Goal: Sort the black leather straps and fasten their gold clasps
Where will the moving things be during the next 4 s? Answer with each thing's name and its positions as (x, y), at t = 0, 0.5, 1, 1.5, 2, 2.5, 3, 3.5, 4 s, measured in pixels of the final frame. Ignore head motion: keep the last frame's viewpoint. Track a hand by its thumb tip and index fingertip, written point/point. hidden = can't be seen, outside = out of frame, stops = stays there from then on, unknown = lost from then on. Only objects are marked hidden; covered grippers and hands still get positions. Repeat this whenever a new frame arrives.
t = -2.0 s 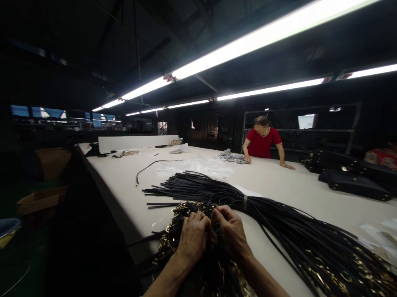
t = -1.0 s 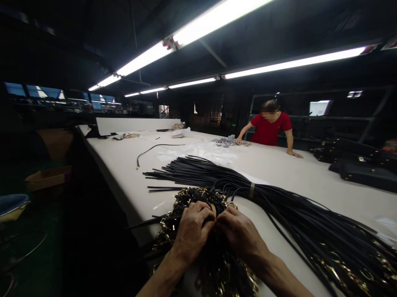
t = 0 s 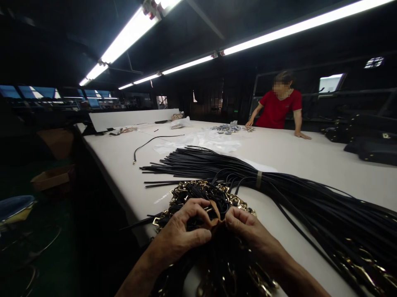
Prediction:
brown tie strip: (215, 216) (216, 217) (213, 211) (212, 208) (213, 208) (218, 216) (214, 208) (217, 213) (216, 209)
left hand: (210, 235)/(211, 227) (212, 227)/(217, 226) (211, 226)/(215, 226) (212, 226)/(214, 227) (210, 226)/(214, 228) (213, 226)/(219, 226) (213, 220)/(216, 227) (211, 224)/(216, 227) (214, 220)/(216, 228)
right hand: (227, 214)/(233, 227) (224, 225)/(229, 235) (219, 225)/(220, 231) (221, 222)/(224, 230) (226, 227)/(222, 230) (230, 227)/(227, 230) (223, 226)/(224, 232) (232, 220)/(228, 227) (227, 223)/(224, 228)

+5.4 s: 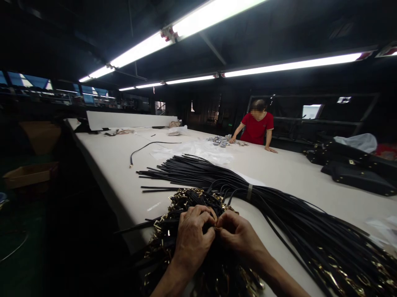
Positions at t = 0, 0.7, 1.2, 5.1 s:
pile of short black straps with gold buckles: (200, 238) (200, 233) (209, 219) (209, 209)
brown tie strip: (215, 219) (225, 230) (229, 208) (224, 178)
left hand: (209, 229)/(216, 226) (212, 223)/(219, 221) (223, 197)/(227, 201) unknown
right hand: (216, 230)/(220, 231) (227, 218)/(218, 205) (225, 201)/(222, 201) (259, 152)/(265, 154)

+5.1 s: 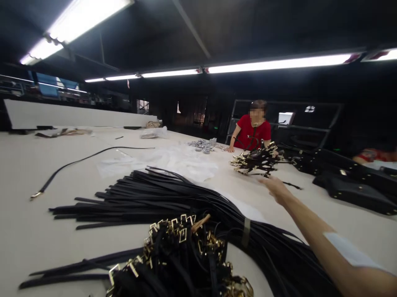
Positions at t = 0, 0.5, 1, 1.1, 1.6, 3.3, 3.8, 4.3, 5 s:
pile of short black straps with gold buckles: (180, 264) (180, 264) (194, 292) outside stops
large bundle of long black straps: (242, 229) (255, 234) (252, 250) (259, 256) (242, 248) (243, 246) (248, 247) outside outside
right hand: (257, 169)/(263, 170) (265, 240)/(260, 222) outside/(256, 259) outside/(254, 275) (261, 241)/(255, 229) unknown

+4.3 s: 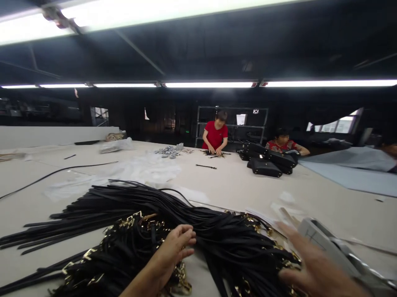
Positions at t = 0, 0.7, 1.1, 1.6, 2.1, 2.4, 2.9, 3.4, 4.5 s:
bunch of long black straps with gold clasps: hidden (199, 203) (203, 190) (183, 163) (171, 152) (146, 172) (201, 143) (213, 137) (214, 166)
left hand: (192, 228)/(194, 229) (179, 217)/(180, 219) (180, 188)/(197, 195) (163, 147)/(184, 146) (145, 117)/(177, 124) (139, 123)/(169, 123) unknown
right hand: (279, 273)/(268, 229) (220, 210)/(216, 206) (236, 191)/(230, 184) (234, 192)/(226, 181) (177, 255)/(193, 183) outside/(129, 252) unknown

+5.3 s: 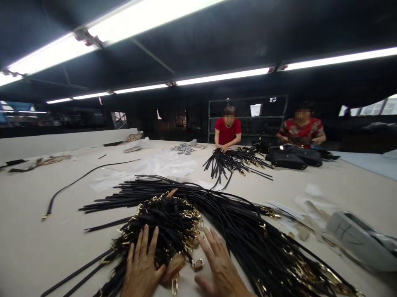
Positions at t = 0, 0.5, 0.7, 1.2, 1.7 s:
pile of short black straps with gold buckles: (163, 233) (163, 228) (166, 221) (166, 218) (164, 211)
large bundle of long black straps: (220, 208) (224, 206) (223, 200) (222, 196) (221, 195)
left hand: (157, 258)/(156, 229) (159, 256)/(156, 229) (160, 241)/(159, 219) (165, 240)/(163, 216) (190, 220)/(191, 204)
right hand: (204, 275)/(198, 235) (248, 241)/(233, 225) (249, 226)/(240, 209) (248, 222)/(242, 209) (249, 218)/(243, 206)

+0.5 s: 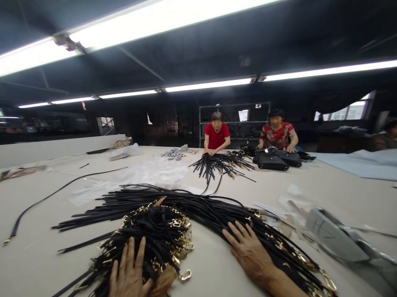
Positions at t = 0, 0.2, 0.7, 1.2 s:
pile of short black straps with gold buckles: (152, 241) (155, 234) (155, 229) (153, 222)
large bundle of long black straps: (214, 213) (213, 206) (213, 202) (211, 201)
left hand: (145, 274)/(143, 244) (147, 256)/(146, 232) (152, 254)/(150, 228) (180, 230)/(181, 213)
right hand: (237, 247)/(223, 231) (238, 231)/(229, 215) (237, 228)/(231, 214) (238, 224)/(232, 211)

